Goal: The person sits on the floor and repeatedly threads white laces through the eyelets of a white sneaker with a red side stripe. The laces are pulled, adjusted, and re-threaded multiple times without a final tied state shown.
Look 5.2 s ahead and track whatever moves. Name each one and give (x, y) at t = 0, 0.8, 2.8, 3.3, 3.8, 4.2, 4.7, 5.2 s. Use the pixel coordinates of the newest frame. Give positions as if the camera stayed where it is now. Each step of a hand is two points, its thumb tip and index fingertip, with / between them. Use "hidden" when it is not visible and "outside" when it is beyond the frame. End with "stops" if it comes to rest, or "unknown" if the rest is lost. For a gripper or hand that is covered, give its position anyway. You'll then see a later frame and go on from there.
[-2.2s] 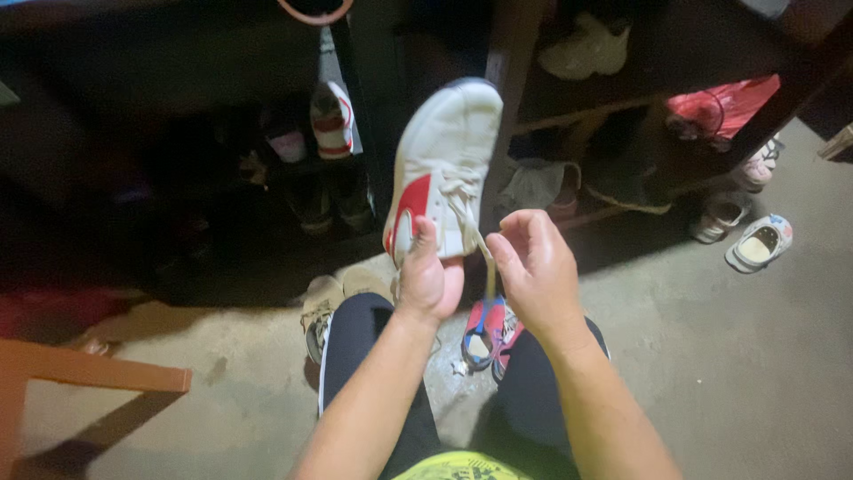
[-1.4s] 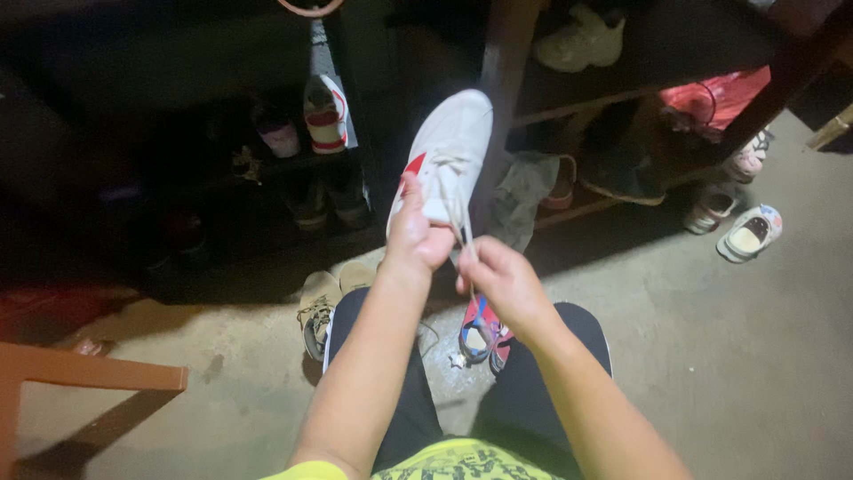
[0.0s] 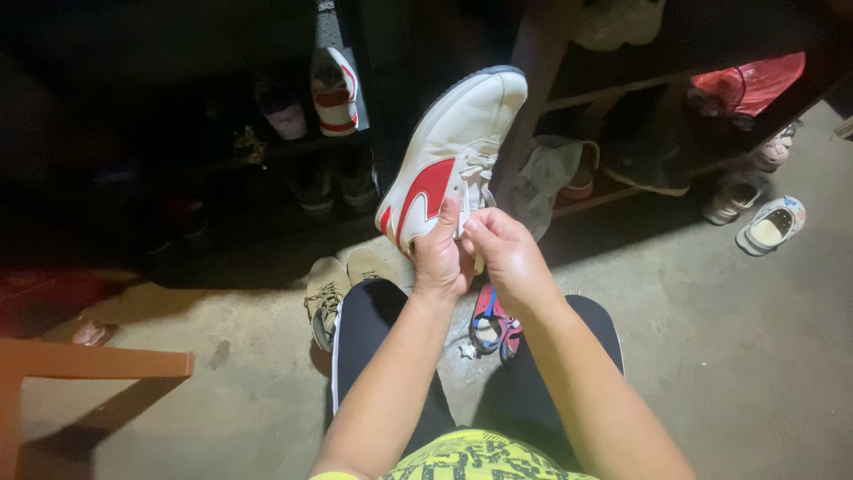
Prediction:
white sneaker with red stripe: (450, 160) (449, 153) (453, 288) stops
white shoelace: (473, 187) (476, 188) hidden (547, 278) (474, 274) (462, 282) stops
left hand: (447, 197)/(467, 200) (436, 191)/(436, 162) (441, 272)/(434, 252) (443, 265)/(428, 250) (440, 266)/(423, 234) (425, 261)/(421, 252) (433, 258)/(436, 259) (437, 269)/(440, 268)
right hand: (468, 223)/(464, 233) (495, 221)/(504, 222) unknown

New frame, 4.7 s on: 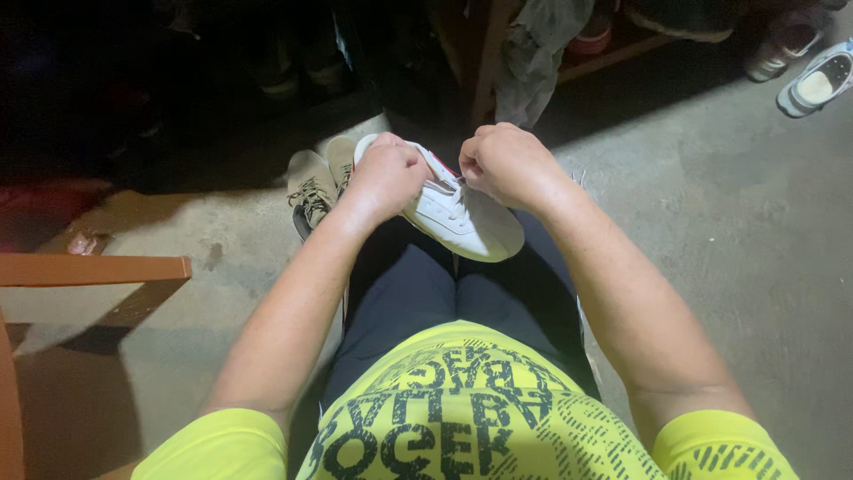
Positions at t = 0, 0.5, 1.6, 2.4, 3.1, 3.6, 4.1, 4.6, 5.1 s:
white sneaker with red stripe: (448, 205) (446, 204) (447, 205) (438, 195) (478, 190) (482, 179) (490, 151) (501, 103) (538, 87)
white shoelace: (458, 197) (453, 198) (451, 198) (436, 185) (348, 156) (289, 149) (466, 181) (504, 110) (504, 110)
left hand: (423, 170)/(427, 172) (429, 184)/(433, 182) (444, 191)/(436, 183) (420, 176)/(416, 178) (189, 153)/(196, 158) (67, 156)/(75, 151) (444, 148)/(463, 148) (442, 148)/(459, 138) (450, 145)/(472, 134)
right hand: (472, 171)/(472, 169) (471, 177)/(473, 171) (455, 178)/(461, 177) (455, 182)/(455, 162) (516, 173)/(520, 164) (522, 167)/(528, 154) (514, 143)/(515, 136) (542, 125)/(552, 112) (589, 64)/(585, 42)

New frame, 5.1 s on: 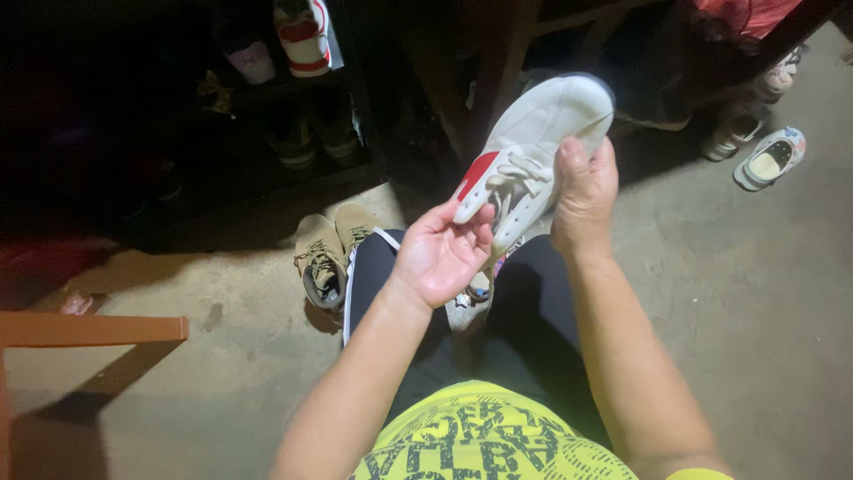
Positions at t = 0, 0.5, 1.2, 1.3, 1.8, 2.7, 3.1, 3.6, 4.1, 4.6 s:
white sneaker with red stripe: (530, 157) (531, 146) (553, 142) (553, 144) (543, 150) (557, 147) (547, 146) (550, 143) (564, 125) (523, 120)
white shoelace: (514, 177) (507, 166) (516, 191) (519, 190) (517, 178) (535, 159) (525, 159) (525, 165) (546, 191) (510, 139)
left hand: (452, 202)/(472, 193) (500, 213)/(511, 198) (487, 220)/(503, 220) (497, 217)/(506, 208) (506, 210)/(509, 199) (495, 244)/(510, 227) (478, 226)/(490, 207) (507, 239)/(509, 225) (541, 293)/(537, 266) (474, 180)/(484, 156)
right hand: (573, 142)/(569, 123) (564, 126)/(575, 106) (592, 123)/(600, 91) (593, 124)/(601, 88) (582, 132)/(592, 95) (596, 114)/(609, 109) (586, 113)/(597, 107) (594, 113)/(605, 103) (632, 88)/(627, 77) (577, 78)/(567, 71)

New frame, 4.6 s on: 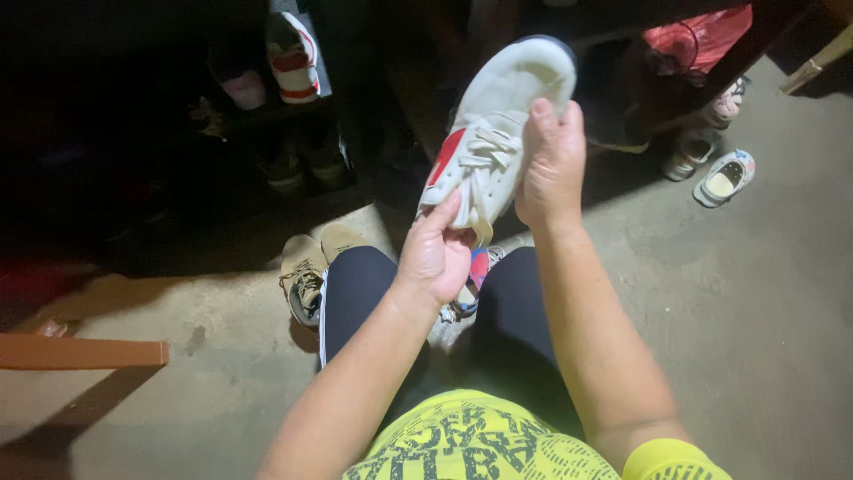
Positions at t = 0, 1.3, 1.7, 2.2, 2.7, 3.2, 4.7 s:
white sneaker with red stripe: (496, 140) (348, 133) (340, 145) (386, 166) (424, 186) (433, 199) (418, 175)
white shoelace: (485, 157) (429, 168) (482, 186) (490, 215) (444, 188) (445, 194) (454, 179)
left hand: (453, 195)/(462, 174) (328, 158)/(340, 142) (345, 177)/(337, 153) (384, 185)/(388, 168) (434, 207)/(439, 185) (439, 216)/(449, 195) (444, 217)/(445, 201)
right hand: (541, 103)/(532, 97) (573, 197)/(566, 203) (707, 214)/(702, 223) (679, 181)/(700, 159) (460, 208)/(462, 202) (468, 198)/(468, 194) (450, 212)/(473, 188)

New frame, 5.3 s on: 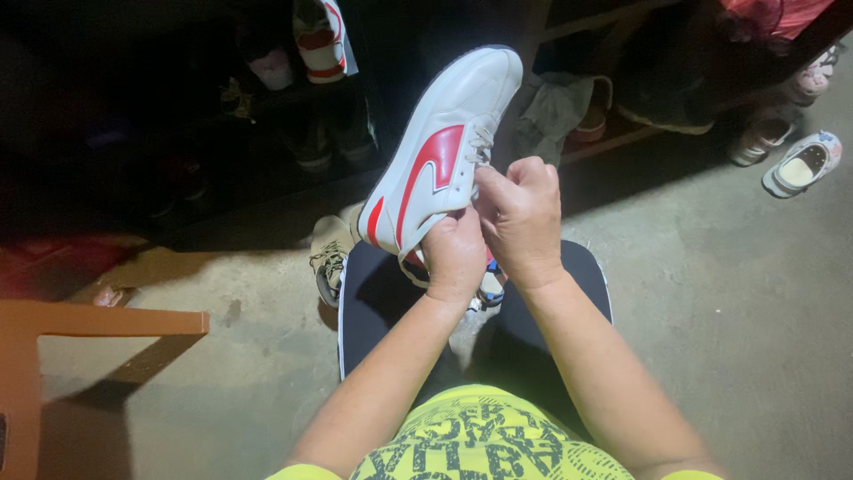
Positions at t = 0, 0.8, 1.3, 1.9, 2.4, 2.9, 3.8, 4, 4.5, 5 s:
white sneaker with red stripe: (440, 149) (439, 156) (438, 139) (441, 146) (439, 147) (427, 156) (460, 141) (451, 123) (427, 114) (419, 92)
white shoelace: (480, 149) (474, 146) (467, 159) (475, 162) (468, 161) (464, 153) (483, 169) (464, 154) (428, 196) (444, 171)
left hand: (468, 196)/(469, 174) (463, 200)/(469, 186) (465, 200)/(461, 180) (473, 207)/(467, 186) (475, 208)/(473, 192) (473, 201)/(464, 189) (465, 217)/(463, 204) (455, 205)/(447, 175) (450, 145)/(432, 131) (444, 133)/(440, 119)
right hand: (479, 199)/(477, 178) (477, 188)/(475, 177) (494, 187)/(502, 174) (498, 186)/(506, 180) (486, 180)/(489, 175) (472, 197)/(471, 189) (419, 258)/(417, 248) (399, 281)/(400, 274) (436, 380)/(440, 393) (484, 284)/(489, 280)

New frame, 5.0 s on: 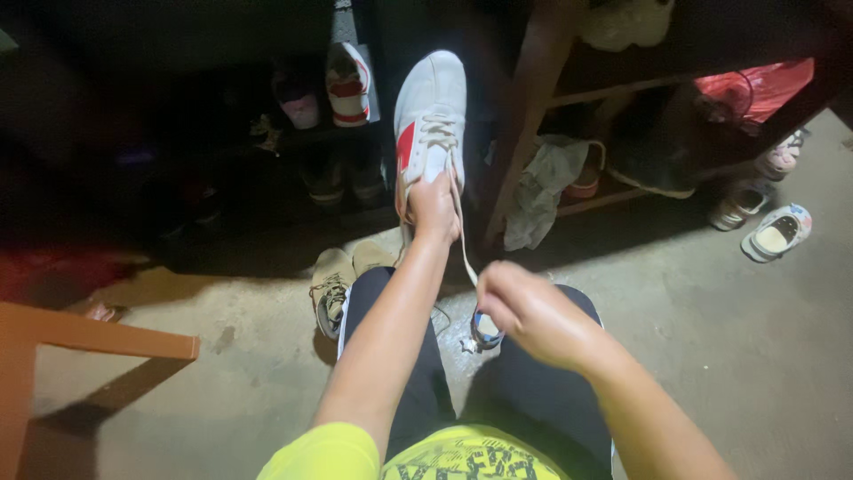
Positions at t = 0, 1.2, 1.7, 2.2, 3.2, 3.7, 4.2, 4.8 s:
white sneaker with red stripe: (429, 131) (458, 141) (461, 147) (465, 145) (473, 164) (463, 167) (485, 170) (476, 177)
white shoelace: (454, 200) (470, 174) (471, 170) (469, 173) (495, 177) (488, 175) (501, 188) (500, 183)
left hand: (450, 168)/(447, 155) (474, 209)/(473, 183) (438, 202)/(470, 177) (430, 195)/(469, 176) (464, 210)/(487, 190) (455, 205)/(479, 185) (462, 215)/(493, 191) (473, 217)/(497, 202)
right hand: (488, 304)/(493, 301) (500, 200)/(505, 197) (485, 216)/(497, 217) (472, 246)/(476, 239) (512, 186)/(517, 186) (510, 195)/(510, 189) (523, 200)/(518, 201) (513, 195)/(519, 189)

